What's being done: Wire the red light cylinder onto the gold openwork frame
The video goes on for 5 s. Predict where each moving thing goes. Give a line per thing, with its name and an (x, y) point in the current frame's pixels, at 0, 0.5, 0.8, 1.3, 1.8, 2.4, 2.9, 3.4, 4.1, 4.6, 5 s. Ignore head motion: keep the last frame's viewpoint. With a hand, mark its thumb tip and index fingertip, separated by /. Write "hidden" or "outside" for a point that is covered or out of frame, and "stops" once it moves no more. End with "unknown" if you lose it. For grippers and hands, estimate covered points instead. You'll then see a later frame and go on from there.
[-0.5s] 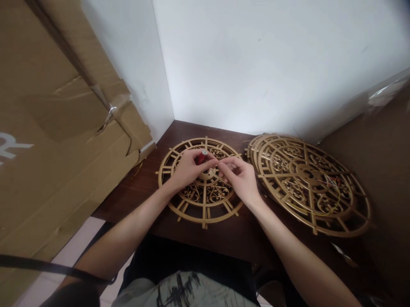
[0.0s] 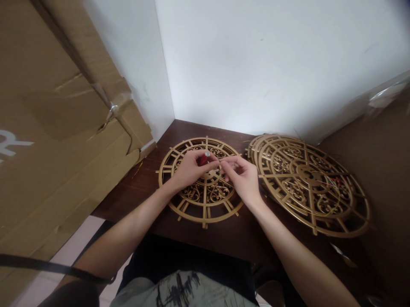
red light cylinder: (204, 159) (203, 158) (201, 157) (203, 157) (202, 156) (210, 167) (211, 171) (211, 172) (211, 172) (208, 176) (203, 176)
left hand: (221, 163)/(219, 164) (220, 160)/(217, 161) (218, 160)/(215, 160) (220, 160)/(217, 162) (219, 158)/(215, 159) (221, 161)/(218, 158) (224, 166)/(222, 157) (223, 167)/(224, 157) (224, 167)/(224, 158) (223, 167)/(222, 160) (214, 154)/(210, 151)
right hand: (222, 163)/(221, 163) (222, 163)/(221, 163) (222, 163)/(222, 163) (224, 162)/(224, 162) (224, 161)/(223, 162) (228, 159)/(225, 159) (227, 159)/(225, 160) (228, 160)/(226, 160) (228, 160)/(226, 161) (228, 160)/(226, 159) (235, 155)/(231, 156)

